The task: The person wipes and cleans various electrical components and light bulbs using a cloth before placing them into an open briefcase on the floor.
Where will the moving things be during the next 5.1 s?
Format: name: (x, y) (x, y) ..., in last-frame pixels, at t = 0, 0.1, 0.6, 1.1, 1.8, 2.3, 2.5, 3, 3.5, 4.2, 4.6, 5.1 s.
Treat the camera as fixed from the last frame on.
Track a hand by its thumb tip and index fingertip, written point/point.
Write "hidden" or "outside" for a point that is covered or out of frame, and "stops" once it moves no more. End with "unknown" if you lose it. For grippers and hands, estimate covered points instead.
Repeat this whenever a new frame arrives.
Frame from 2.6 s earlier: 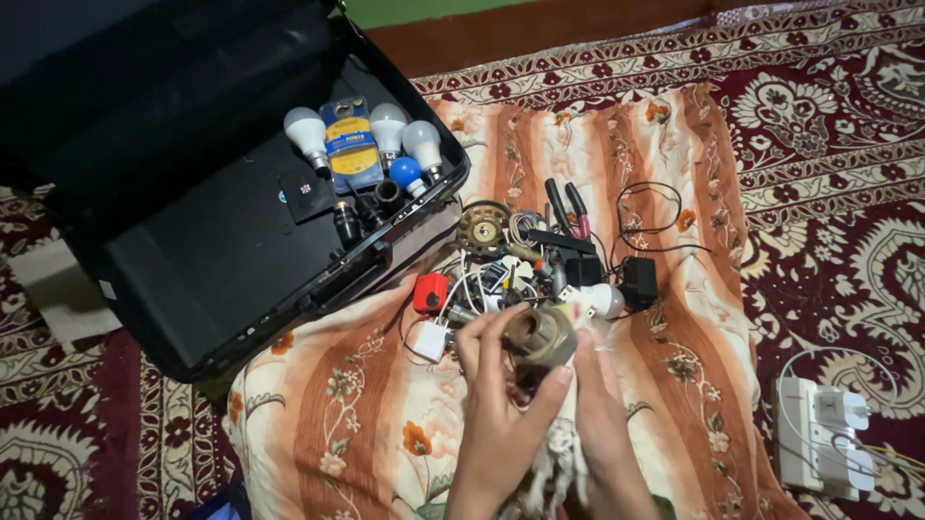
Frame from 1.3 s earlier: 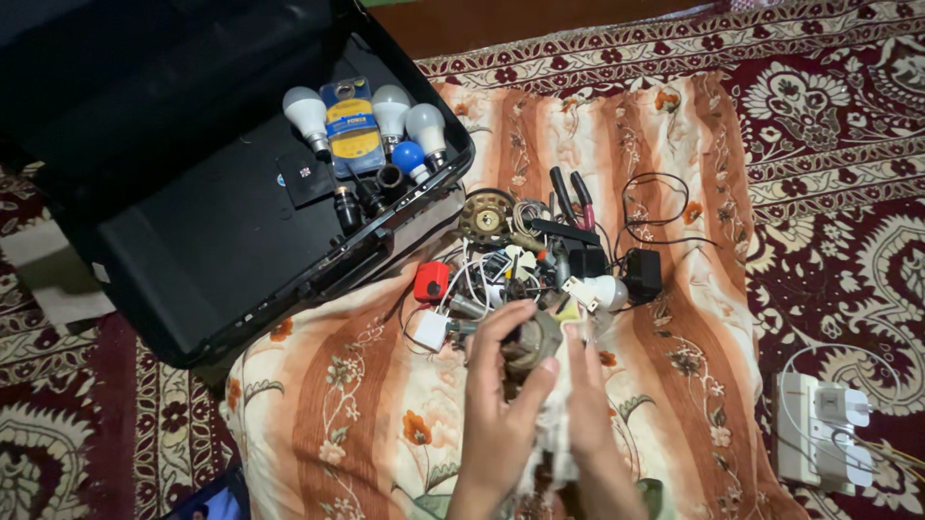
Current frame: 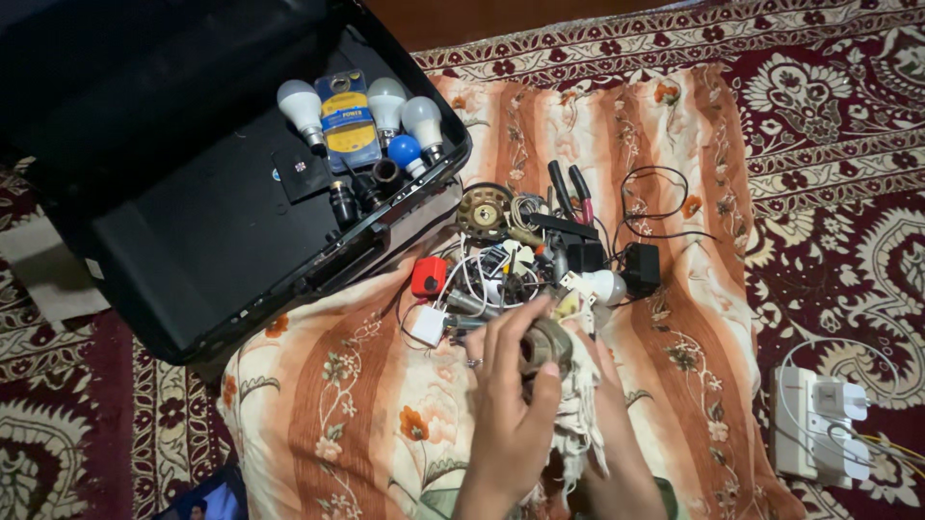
metal pipe union fitting: (543, 347) (538, 336) (532, 342) (514, 333) (474, 318) (486, 318) (489, 321) (470, 329) (496, 337) (504, 340) (495, 340) (493, 343)
white fringed cloth with red and black pattern: (578, 387) (572, 376) (574, 363) (586, 362) (523, 377) (528, 381) (529, 379) (555, 365) (560, 347) (554, 341) (548, 356) (547, 357)
left hand: (550, 370)/(544, 305) (543, 347)/(520, 294) (542, 350)/(534, 319) (474, 324)/(502, 297) (453, 326)/(448, 292) (484, 337)/(459, 290) (479, 335)/(459, 292) (437, 326)/(450, 298) (458, 331)/(479, 300) (485, 335)/(500, 307) (478, 335)/(490, 307) (479, 333)/(485, 308)
right hand: (579, 333)/(558, 321) (583, 334)/(567, 322) (570, 349)/(581, 321) (618, 321)/(622, 295) (517, 361)/(524, 328) (534, 354)/(535, 332) (537, 352)/(542, 323) (566, 334)/(569, 309) (544, 363)/(552, 323) (546, 359)/(548, 323) (535, 374)/(535, 341) (538, 378)/(535, 349)

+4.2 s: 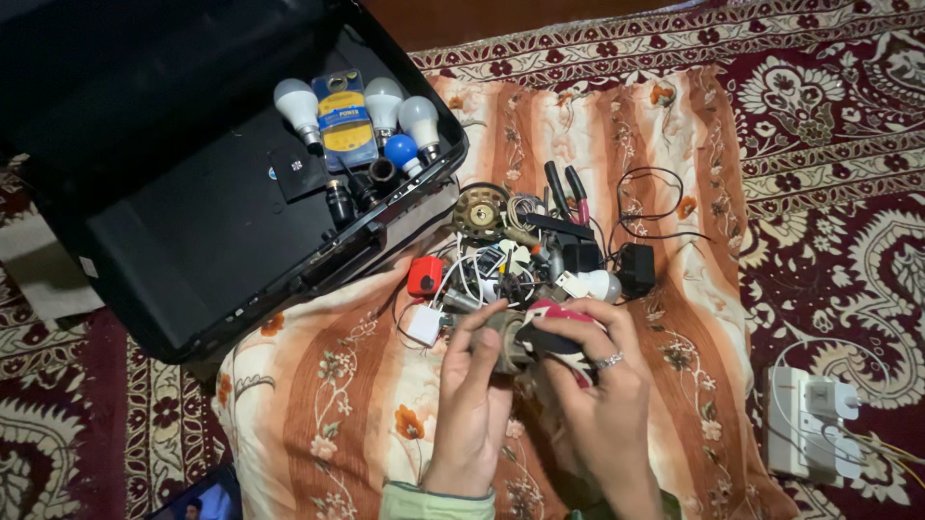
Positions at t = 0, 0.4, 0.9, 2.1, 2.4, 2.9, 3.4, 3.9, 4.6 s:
metal pipe union fitting: (503, 338) (494, 338) (492, 341) (501, 348) (501, 349) (486, 345) (495, 339) (518, 337) (497, 320)
white fringed cloth with red and black pattern: (552, 339) (546, 354) (545, 355) (566, 366) (551, 383) (583, 374) (544, 393) (562, 411) (537, 409)
left hand: (484, 333)/(499, 306) (477, 333)/(489, 306) (478, 331)/(484, 306) (497, 344)/(497, 316) (502, 344)/(502, 317) (452, 331)/(473, 308) (506, 345)/(498, 309) (529, 374)/(513, 291) (478, 328)/(484, 295)
right hand: (544, 357)/(546, 322) (534, 371)/(534, 339) (537, 376)/(534, 347) (548, 366)/(557, 342) (538, 373)/(547, 350) (574, 350)/(588, 322) (539, 372)/(546, 346) (564, 344)/(554, 333) (526, 361)/(528, 347)

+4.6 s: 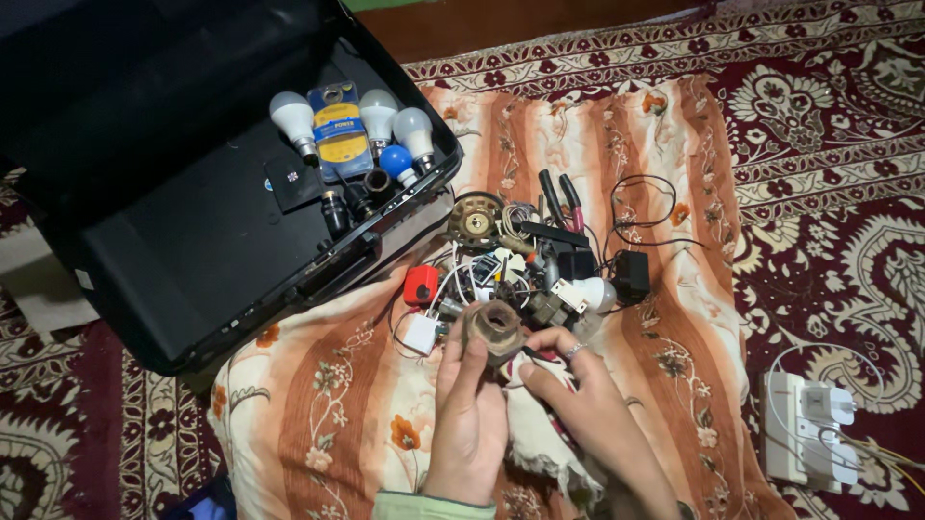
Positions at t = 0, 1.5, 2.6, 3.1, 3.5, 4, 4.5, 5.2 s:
metal pipe union fitting: (494, 331) (518, 336) (485, 328) (475, 334) (511, 340) (495, 326) (542, 338) (505, 345)
white fringed cloth with red and black pattern: (535, 419) (551, 422) (521, 392) (574, 376) (540, 349) (532, 328) (574, 364) (531, 352)
left hand: (476, 338)/(481, 305) (512, 353)/(508, 303) (475, 334)/(478, 315) (448, 342)/(467, 316) (523, 350)/(522, 331) (499, 345)/(496, 325) (563, 376)/(533, 318) (518, 358)/(502, 320)
right hand: (524, 371)/(525, 357) (556, 354)/(561, 334) (521, 368)/(531, 340) (608, 349)/(598, 303) (557, 344)/(547, 320) (524, 357)/(521, 325) (597, 331)/(568, 307) (544, 343)/(537, 314)

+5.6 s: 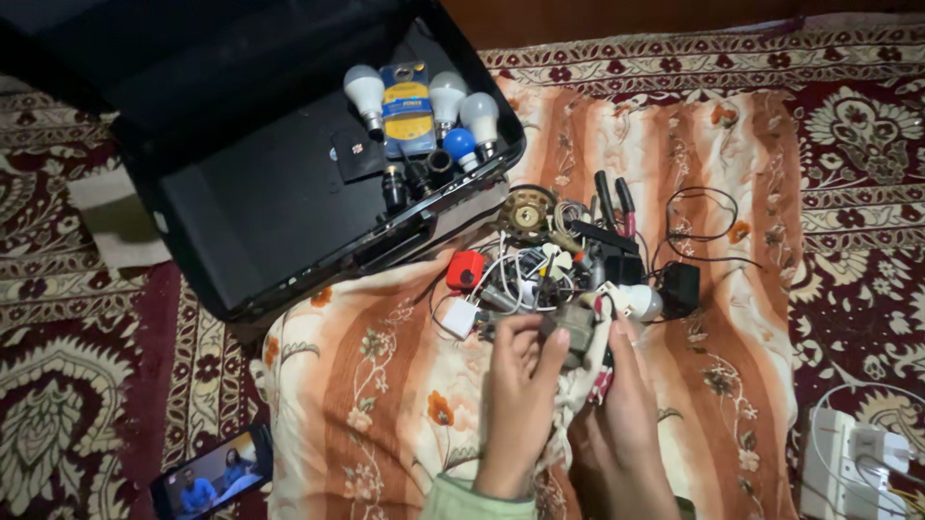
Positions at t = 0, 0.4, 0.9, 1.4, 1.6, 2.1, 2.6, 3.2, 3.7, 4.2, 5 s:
metal pipe union fitting: (569, 331) (564, 320) (564, 325) (570, 330) (567, 332) (565, 329) (598, 343) (552, 341) (600, 357) (623, 354) (598, 335)
white fringed cloth with red and black pattern: (585, 373) (584, 347) (604, 330) (589, 369) (594, 376) (604, 324) (625, 391) (582, 365) (614, 401) (669, 362) (628, 390)
left hand: (565, 333)/(547, 317) (569, 330)/(584, 318) (572, 345)/(563, 322) (576, 339)/(587, 312) (565, 333)/(563, 309) (573, 336)/(581, 305) (605, 356)/(614, 321) (567, 346)/(570, 318) (613, 388)/(602, 324) (638, 382)/(627, 323) (619, 369)/(587, 312)
right hand: (620, 328)/(595, 305) (611, 329)/(606, 294) (591, 332)/(605, 292) (616, 323)/(601, 292) (619, 318)/(595, 298) (597, 346)/(594, 309) (666, 324)/(641, 300) (585, 347)/(598, 314) (628, 332)/(602, 318) (679, 383)/(686, 343) (651, 325)/(629, 305)

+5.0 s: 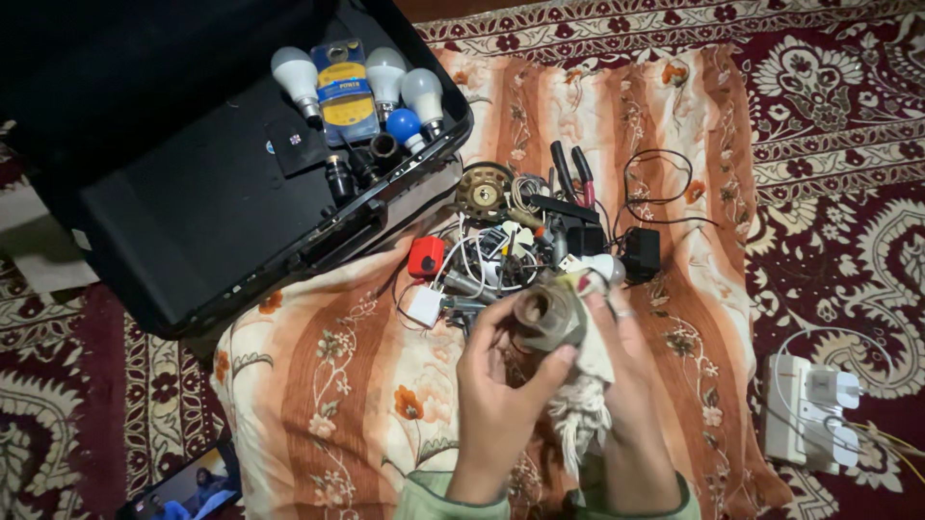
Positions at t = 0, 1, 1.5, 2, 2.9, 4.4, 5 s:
metal pipe union fitting: (548, 319) (560, 353) (559, 338) (537, 330) (525, 322) (542, 332) (515, 347)
white fringed cloth with red and black pattern: (587, 368) (577, 385) (586, 371) (570, 359) (579, 306) (606, 371) (572, 345)
left hand: (569, 351)/(536, 297) (554, 392)/(567, 332) (580, 367)/(553, 307) (536, 327)/(549, 311) (504, 318)/(516, 280) (547, 368)/(535, 302) (507, 353)/(512, 308)
right hand: (604, 301)/(581, 284) (579, 313)/(554, 311) (589, 313)/(574, 301) (565, 329)/(577, 299) (581, 322)/(576, 289) (588, 331)/(582, 313) (578, 375)/(577, 338)

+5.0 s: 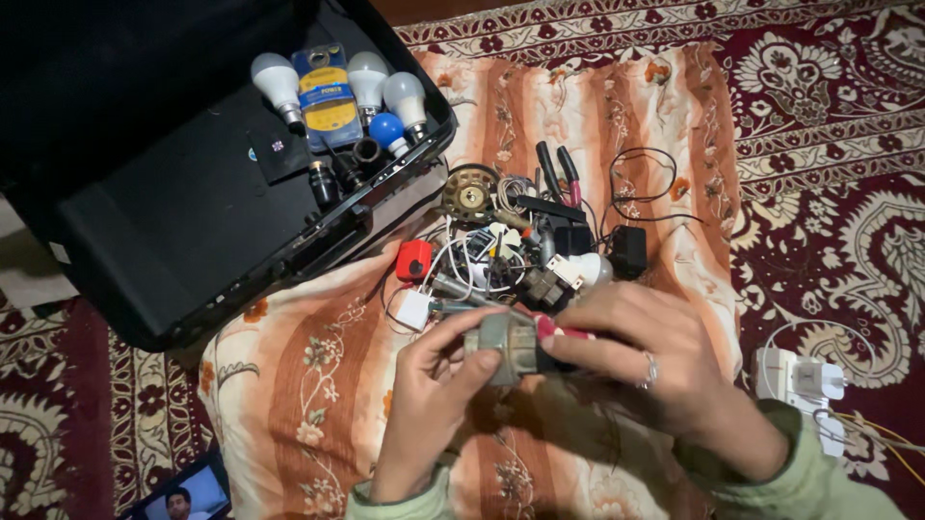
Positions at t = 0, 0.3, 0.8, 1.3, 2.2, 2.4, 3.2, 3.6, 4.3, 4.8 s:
metal pipe union fitting: (504, 347) (524, 361) (486, 295) (490, 293) (500, 295) (496, 296) (505, 300) (512, 305) (460, 263) (287, 183)
white fringed cloth with red and black pattern: (561, 344) (594, 369) (571, 308) (555, 309) (548, 359) (561, 363) (543, 346) (541, 354) (543, 341) (562, 321)
left hand: (497, 352)/(502, 309) (543, 403)/(511, 324) (462, 304)/(487, 290) (488, 307)/(488, 281) (502, 319)/(482, 287) (488, 315)/(481, 285) (504, 320)/(501, 286) (536, 329)/(499, 288) (478, 290)/(450, 241) (310, 193)/(276, 170)
right hand: (567, 373)/(565, 336) (577, 353)/(565, 322) (560, 333)/(569, 309) (535, 314)/(545, 290) (544, 309)/(548, 293) (579, 294)/(576, 275) (557, 287)/(538, 264) (546, 317)/(517, 298) (563, 322)/(543, 300) (562, 336)/(571, 309)

